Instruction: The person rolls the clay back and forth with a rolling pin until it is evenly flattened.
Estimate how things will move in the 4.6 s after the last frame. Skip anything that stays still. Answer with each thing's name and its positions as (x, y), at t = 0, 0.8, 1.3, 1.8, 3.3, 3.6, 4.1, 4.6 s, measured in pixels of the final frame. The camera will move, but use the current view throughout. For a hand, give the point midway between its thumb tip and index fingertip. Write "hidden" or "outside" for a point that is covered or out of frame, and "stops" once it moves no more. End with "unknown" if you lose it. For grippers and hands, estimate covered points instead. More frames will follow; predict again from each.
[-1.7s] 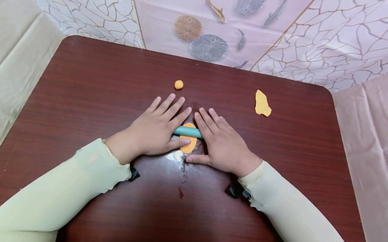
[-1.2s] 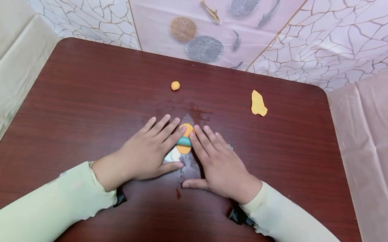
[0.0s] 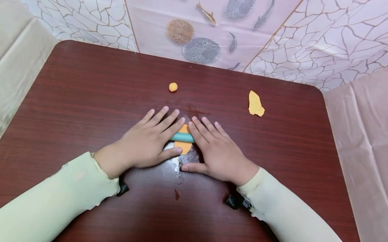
teal rolling pin: (187, 138) (187, 126) (187, 135) (186, 141) (188, 126) (188, 126) (187, 138) (187, 146)
left hand: (187, 134) (188, 108) (187, 131) (184, 147) (188, 108) (188, 108) (186, 141) unknown
right hand: (189, 144) (192, 119) unknown

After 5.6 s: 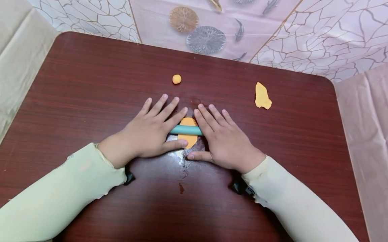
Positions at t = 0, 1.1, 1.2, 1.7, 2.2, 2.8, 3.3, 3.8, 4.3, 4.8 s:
teal rolling pin: (191, 130) (192, 126) (192, 128) (191, 138) (191, 138) (192, 124) (192, 112) stops
left hand: (191, 125) (193, 110) (192, 117) (189, 141) (189, 140) (190, 105) (189, 81) (187, 72) (191, 76) (175, 107)
right hand: (195, 132) (197, 120) (196, 126) (196, 150) (196, 149) (196, 116) (199, 90) (202, 81) unknown

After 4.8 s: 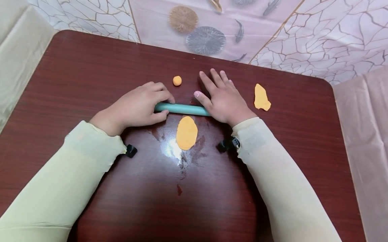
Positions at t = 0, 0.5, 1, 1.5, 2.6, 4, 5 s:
right hand: (202, 83) (190, 143) (189, 145) (187, 145) (187, 143) (193, 142) (181, 144)

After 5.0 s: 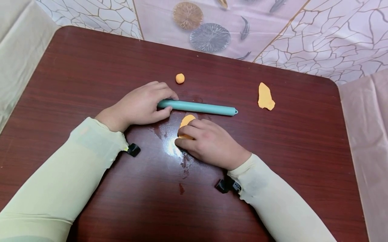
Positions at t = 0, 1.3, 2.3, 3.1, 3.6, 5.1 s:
right hand: (184, 143) (194, 140) (196, 145) (192, 143) (197, 140) (196, 137)

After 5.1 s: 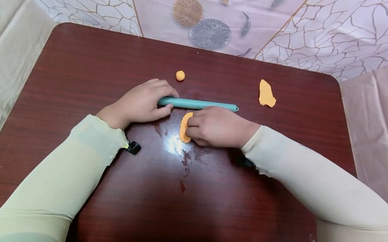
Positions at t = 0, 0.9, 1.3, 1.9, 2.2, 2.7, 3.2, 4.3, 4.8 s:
right hand: (197, 135) (190, 141) (187, 141) (187, 137) (189, 137) (189, 136) (190, 135) (199, 131) (200, 133)

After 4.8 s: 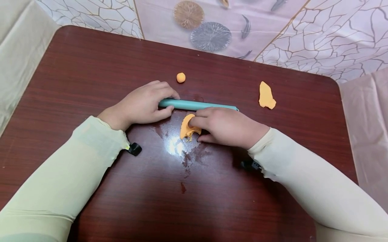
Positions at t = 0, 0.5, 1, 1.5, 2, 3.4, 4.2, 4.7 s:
oval piece of orange clay: (189, 127) (188, 128) (189, 128) (186, 128) (184, 131) (186, 135) (187, 128) (189, 124)
right hand: (200, 134) (201, 130) (200, 130) (191, 134) (192, 132) (185, 133) (188, 129) (192, 127)

